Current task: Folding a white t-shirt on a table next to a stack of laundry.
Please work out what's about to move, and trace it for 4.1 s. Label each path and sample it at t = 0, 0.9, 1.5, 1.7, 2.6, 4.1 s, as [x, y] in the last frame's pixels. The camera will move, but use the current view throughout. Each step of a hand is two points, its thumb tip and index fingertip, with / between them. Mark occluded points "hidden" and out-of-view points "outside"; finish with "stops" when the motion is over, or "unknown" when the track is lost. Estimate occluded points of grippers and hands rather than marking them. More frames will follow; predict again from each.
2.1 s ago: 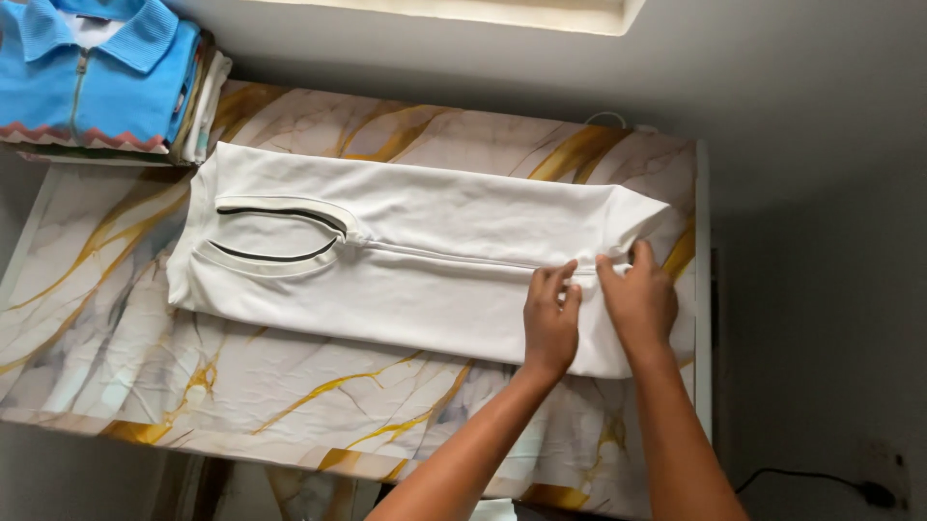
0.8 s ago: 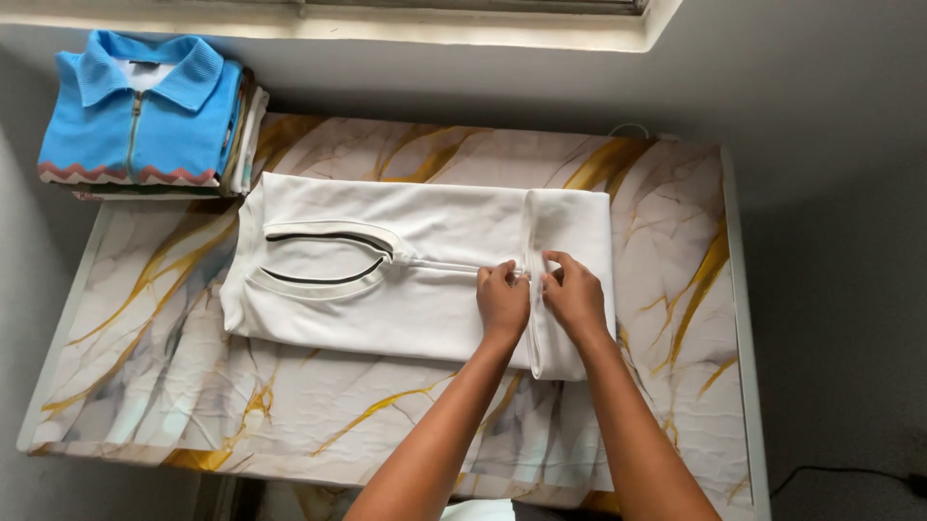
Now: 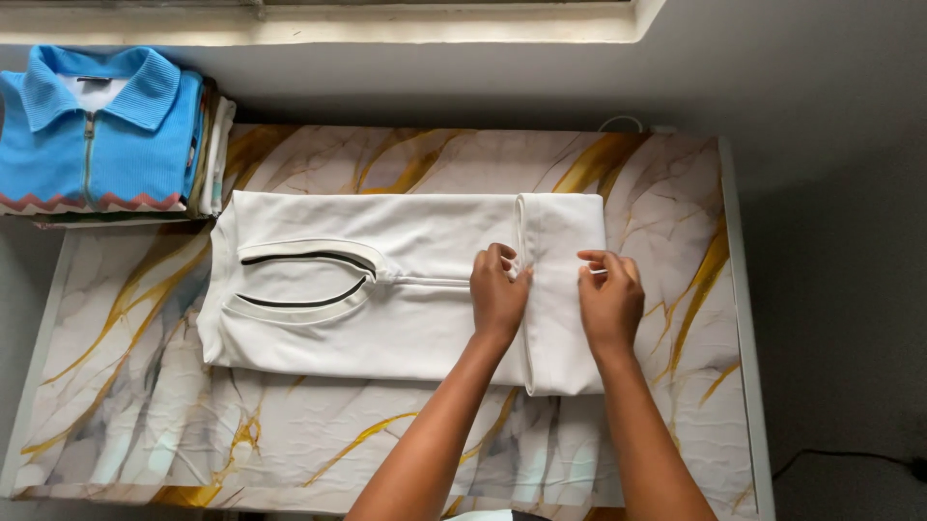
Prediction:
left hand: [529, 267]/[514, 264] [526, 290]/[521, 270] [535, 308]/[523, 265] [530, 306]/[521, 265] [520, 306]/[491, 278] [552, 309]/[527, 261]
right hand: [582, 272]/[580, 257] [543, 258]/[529, 226] [532, 243]/[534, 208] [542, 285]/[559, 248] [573, 302]/[594, 265] [573, 276]/[593, 265]

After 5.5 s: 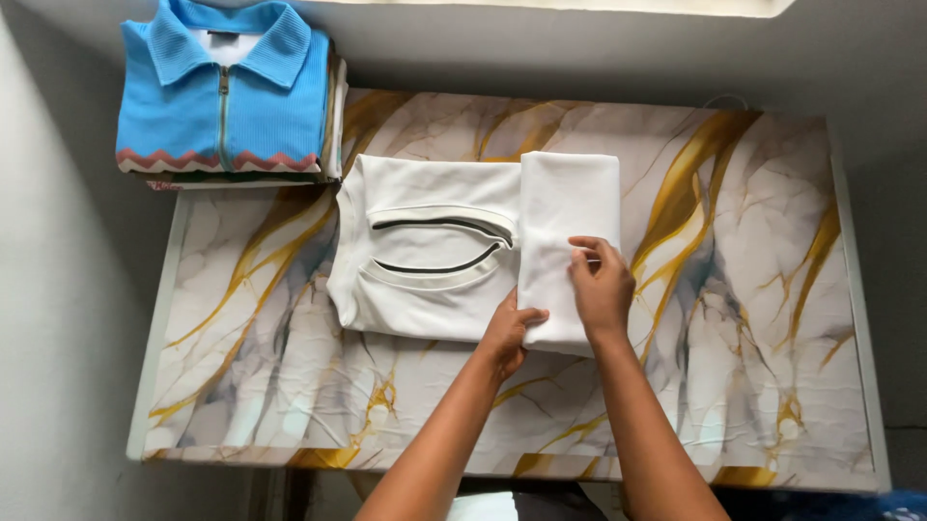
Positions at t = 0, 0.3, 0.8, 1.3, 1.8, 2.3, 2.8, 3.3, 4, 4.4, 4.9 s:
white t-shirt: [481, 249] [486, 244] [484, 255] [485, 248] [496, 249] [490, 255] [489, 260] [482, 258] [505, 258] [516, 260] [488, 265]
left hand: [544, 313]/[541, 282] [560, 315]/[521, 262] [576, 311]/[558, 250] [591, 333]/[596, 320] [613, 346]/[624, 320] [617, 336]/[616, 334] [595, 303]/[583, 258] [564, 292]/[528, 239] [545, 278]/[558, 261] [437, 296]/[487, 287] [398, 319]/[445, 295]
right hand: [574, 253]/[570, 243] [579, 256]/[596, 228] [568, 247]/[580, 214] [622, 236]/[611, 229] [651, 257]/[645, 248] [640, 250]/[635, 242] [614, 258]/[630, 251] [589, 255]/[609, 250] [566, 242]/[592, 212] [486, 261]/[508, 235] [431, 266]/[451, 237]

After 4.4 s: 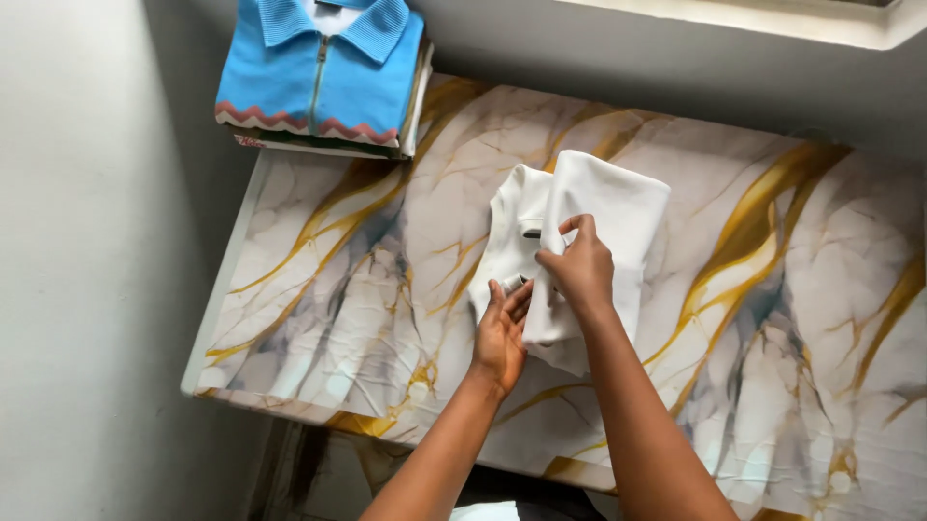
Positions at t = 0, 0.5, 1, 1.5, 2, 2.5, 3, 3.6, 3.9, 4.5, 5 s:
white t-shirt: [572, 258] [544, 258] [536, 259] [552, 263] [541, 258] [551, 259] [548, 253] [554, 249] [557, 253] [557, 251] [559, 243]
left hand: [489, 283]/[537, 281] [450, 300]/[496, 283] [437, 297]/[482, 285] [434, 206]/[484, 240] [472, 204]/[448, 201] [461, 213]/[466, 218] [461, 203]/[466, 208] [448, 188]/[451, 197] [473, 202]/[462, 199] [463, 188]/[457, 194] [483, 168]/[478, 175]
right hand: [542, 254]/[567, 231] [486, 252]/[510, 226] [515, 235]/[519, 227] [571, 245]/[569, 239] [629, 224]/[641, 208] [629, 202]/[635, 198] [624, 194]/[641, 185] [667, 215]/[666, 215] [665, 215]/[664, 219] [665, 209]/[667, 210] [653, 197]/[649, 197]

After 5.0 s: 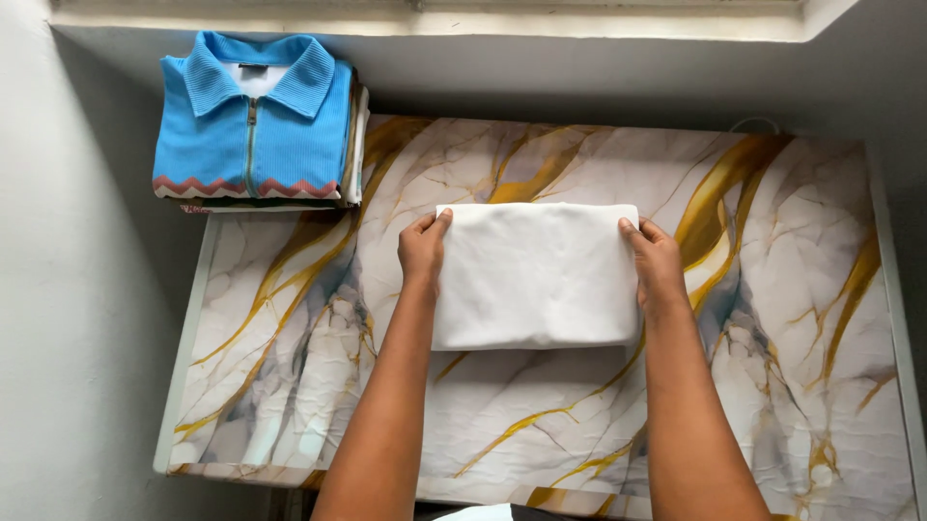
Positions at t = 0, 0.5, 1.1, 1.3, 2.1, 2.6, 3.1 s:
white t-shirt: [536, 275] [532, 268] [532, 272] [539, 275] [535, 274] [536, 276] [514, 277]
left hand: [451, 211]/[448, 217] [463, 223]/[447, 211] [439, 245]/[420, 241] [450, 278]/[434, 274] [436, 283]/[427, 277] [580, 368]/[575, 299] [556, 305]/[571, 259]
right hand: [622, 221]/[619, 220] [603, 230]/[615, 208] [620, 246]/[635, 231] [617, 277]/[634, 270] [617, 295]/[632, 283] [606, 282]/[611, 291] [632, 263]/[605, 272]

